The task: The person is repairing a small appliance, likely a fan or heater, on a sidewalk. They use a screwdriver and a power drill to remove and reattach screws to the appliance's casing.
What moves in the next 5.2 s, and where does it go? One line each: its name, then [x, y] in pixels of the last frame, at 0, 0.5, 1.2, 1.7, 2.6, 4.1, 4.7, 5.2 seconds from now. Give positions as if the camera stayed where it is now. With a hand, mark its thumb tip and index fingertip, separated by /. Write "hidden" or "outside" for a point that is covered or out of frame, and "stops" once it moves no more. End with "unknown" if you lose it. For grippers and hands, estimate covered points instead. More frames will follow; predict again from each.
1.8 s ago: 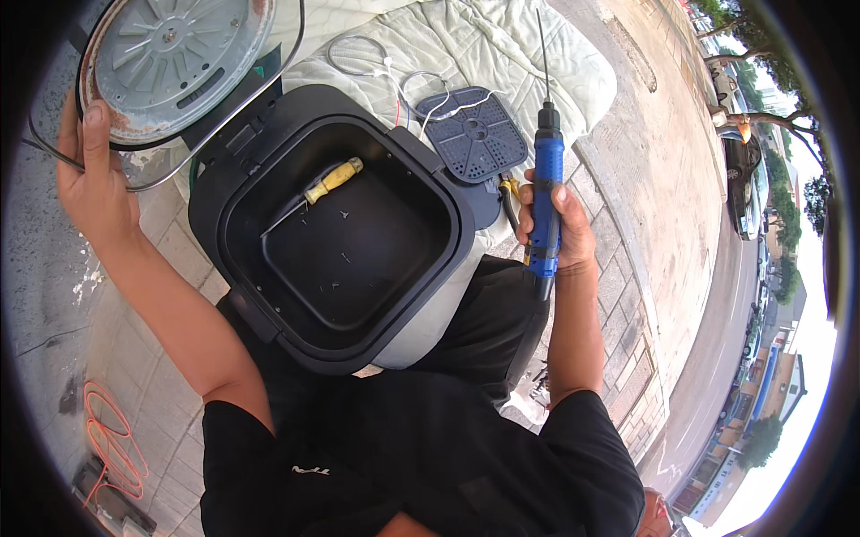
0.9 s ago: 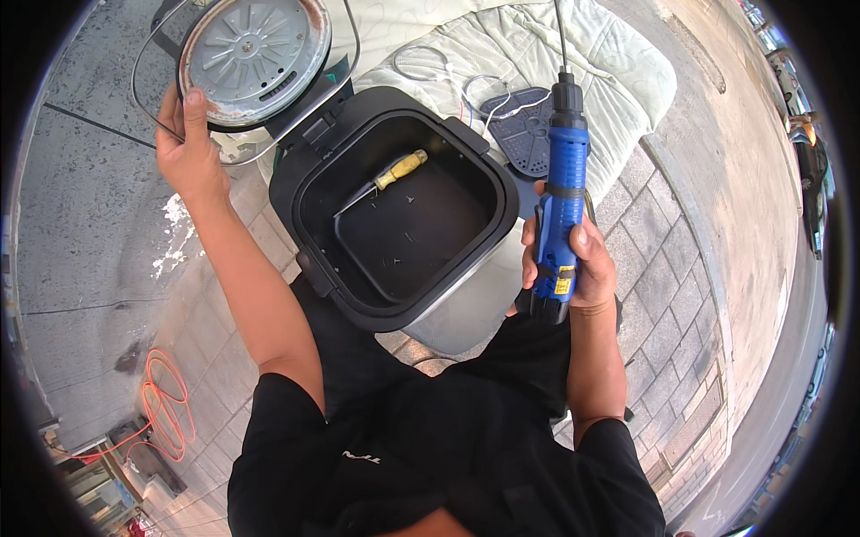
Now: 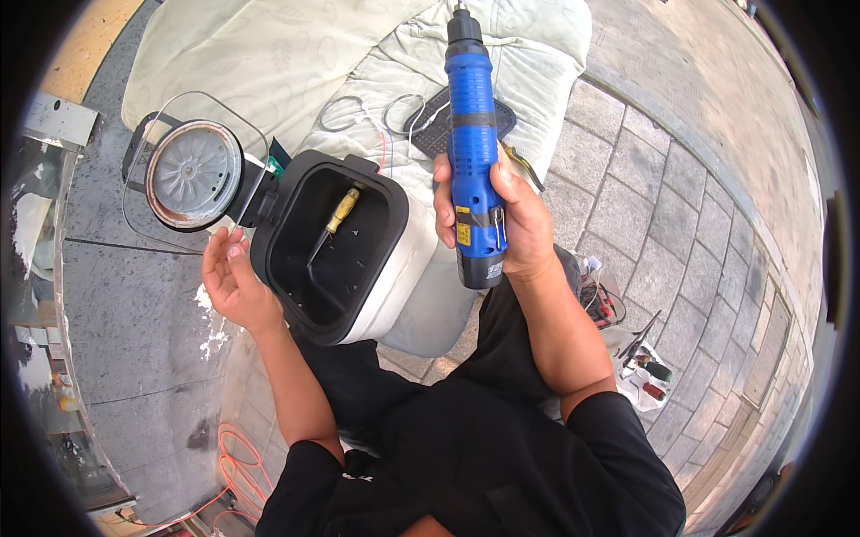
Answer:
blue electric screwdriver: [474, 141] [395, 198] [374, 251] [386, 259] [367, 268] [449, 214] [474, 216] [469, 218]
left hand: [235, 248]/[219, 232] [291, 95]/[329, 80] [269, 145]/[301, 122] [274, 154]/[309, 137] [242, 184]/[272, 155] [330, 249]/[323, 255] [331, 244]/[323, 247] [329, 250]/[326, 247]
right hand: [505, 168]/[455, 131] [434, 257]/[390, 185] [416, 314]/[373, 275] [450, 308]/[394, 282] [429, 322]/[378, 274] [472, 202]/[439, 212] [518, 169]/[458, 213] [511, 171]/[448, 212]

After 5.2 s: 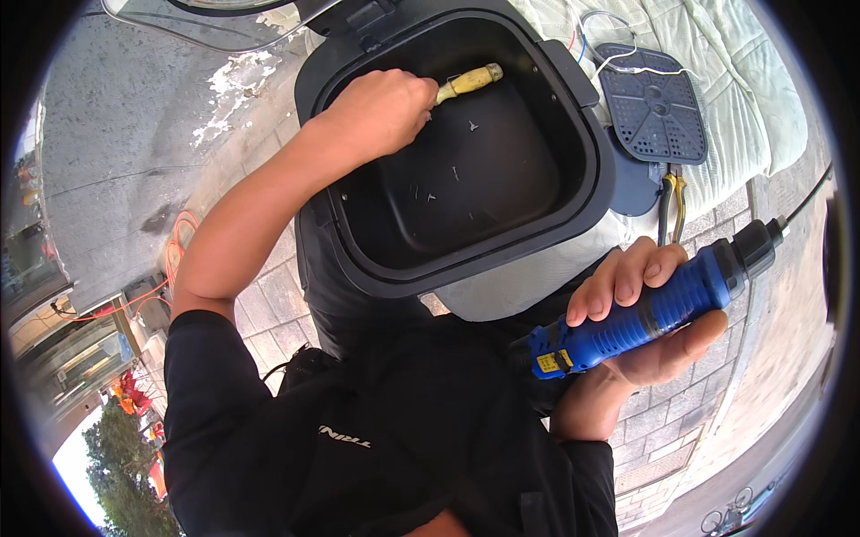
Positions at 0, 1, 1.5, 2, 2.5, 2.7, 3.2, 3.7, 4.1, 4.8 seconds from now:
blue electric screwdriver: [665, 309] [656, 285] [654, 292] [519, 402] [506, 431] [502, 435] [508, 428] [508, 407] [502, 401] [494, 346]
small screw with wire clip: hidden hidden [446, 183] [286, 155] [254, 186] [249, 197] [269, 209] [275, 217] [275, 137] outside
left hand: [420, 116]/[417, 110] [418, 211]/[412, 192] [432, 191]/[422, 179] [248, 159]/[297, 174] [231, 196]/[277, 193] [227, 210]/[273, 206] [245, 220]/[280, 211] [255, 234]/[288, 220] [282, 182]/[334, 171] outside
right hand: [735, 328]/[653, 275] [724, 315]/[661, 220] [718, 319]/[671, 194] [507, 437]/[498, 359] [492, 462]/[486, 399] [488, 462]/[483, 408] [494, 452]/[492, 392] [492, 431]/[489, 372] [504, 428]/[472, 364] [497, 380]/[455, 300]

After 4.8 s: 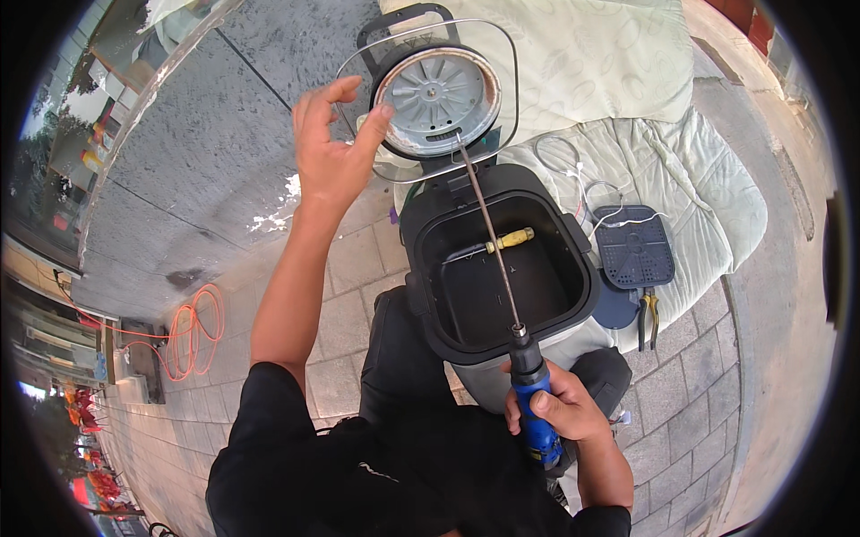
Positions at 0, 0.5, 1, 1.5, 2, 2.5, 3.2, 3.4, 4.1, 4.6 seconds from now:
blue electric screwdriver: [532, 389] [531, 332] [526, 309] [522, 300] [524, 286] [525, 284] [527, 290] [540, 305] [646, 291] [608, 175]
small screw with wire clip: [458, 140] [469, 84] [470, 81] [463, 76] [474, 76] [479, 81] [482, 84] [485, 84] [630, 78] hidden
left hand: [390, 112]/[357, 82] [419, 64]/outside [420, 59]/[440, 18] [420, 55]/[417, 34] [422, 53]/[408, 36] [420, 47]/[410, 24] [420, 46]/[404, 29] [421, 49]/[408, 29] [401, 85]/[387, 41] [379, 137]/[331, 121]
right hand: [538, 402]/[504, 369] [537, 339]/[503, 321] [533, 310]/[503, 305] [525, 299]/[502, 303] [523, 279]/[506, 292] [523, 275]/[512, 295] [527, 283]/[512, 299] [542, 304]/[521, 306] [635, 297]/[641, 267] [597, 166]/[605, 151]

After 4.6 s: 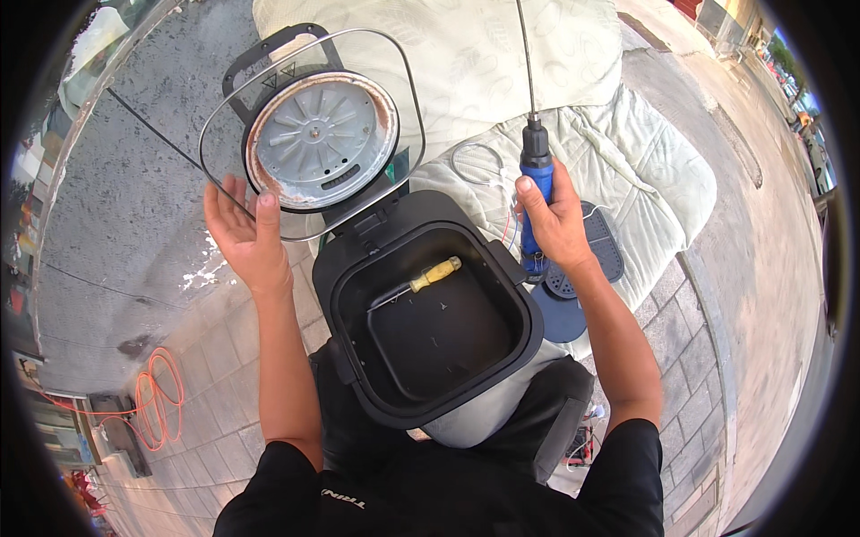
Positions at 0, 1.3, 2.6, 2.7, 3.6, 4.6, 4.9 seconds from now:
blue electric screwdriver: [536, 188] [478, 136] [427, 106] [426, 106] [421, 109] hidden hidden
left hand: [266, 195]/[216, 183] [270, 179]/[253, 190] [276, 179]/[259, 197] [275, 180]/[257, 198] [282, 174]/[260, 192] [295, 182]/[271, 203] [295, 181]/[272, 202]
right hand: [521, 181]/[530, 158] [465, 129]/[476, 115] [413, 110]/[438, 88] [412, 111]/[437, 90] [423, 36]/[429, 44] outside outside

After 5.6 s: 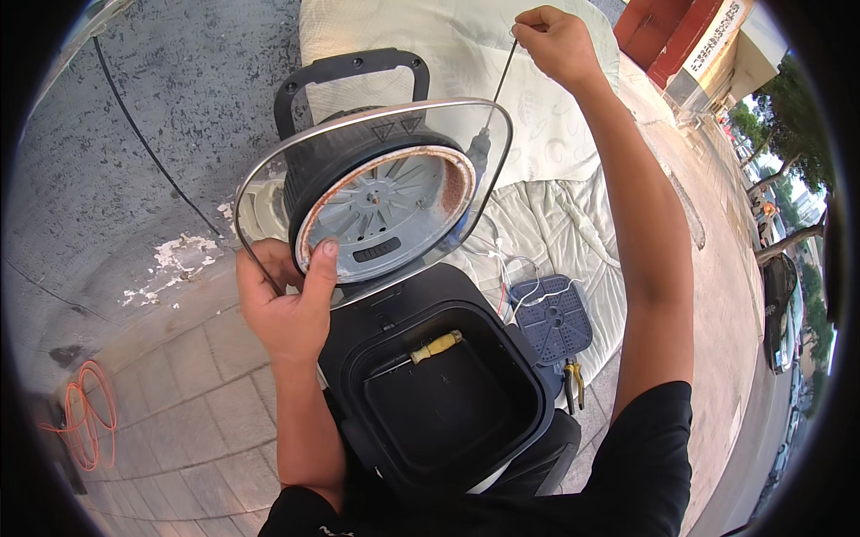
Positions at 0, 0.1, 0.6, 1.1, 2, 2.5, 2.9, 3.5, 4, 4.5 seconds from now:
blue electric screwdriver: [470, 177] [478, 179] [562, 148] hidden outside outside outside outside outside outside
small screw with wire clip: [517, 35] [530, 35] hidden hidden [678, 523] [676, 524] [671, 520] [646, 512] hidden hidden
left hand: [328, 248]/[290, 260] [331, 248]/[289, 255] [239, 323]/[169, 299] outside outside/[621, 535] outside/[616, 536] outside/[646, 517] [662, 523]/[665, 510] [577, 518]/[586, 500] [504, 503]/[520, 491]

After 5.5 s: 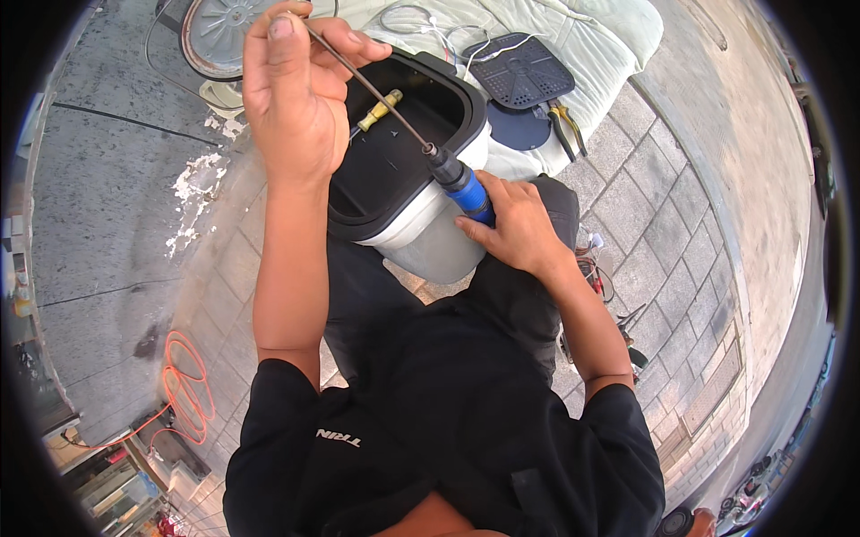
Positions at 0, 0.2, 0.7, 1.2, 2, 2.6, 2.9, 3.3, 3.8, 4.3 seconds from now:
glass appliance lid with round metal plate: [218, 32] [218, 32] [218, 32] [240, 18] stops
small screw with wire clip: [296, 16] [313, 14] [347, 39] stops
left hand: [274, 26]/[310, 6] [287, 26]/outside [221, 79]/[214, 59] [196, 67]/[182, 73] [190, 67]/[185, 74] [184, 79]/[184, 79] [177, 82]/[179, 79] [190, 75]/[184, 68] [197, 74]/[175, 74] [216, 69]/[191, 64]
right hand: [467, 221]/[479, 172] [465, 221]/[483, 164] [477, 97]/[493, 63] outside outside outside outside outside outside outside

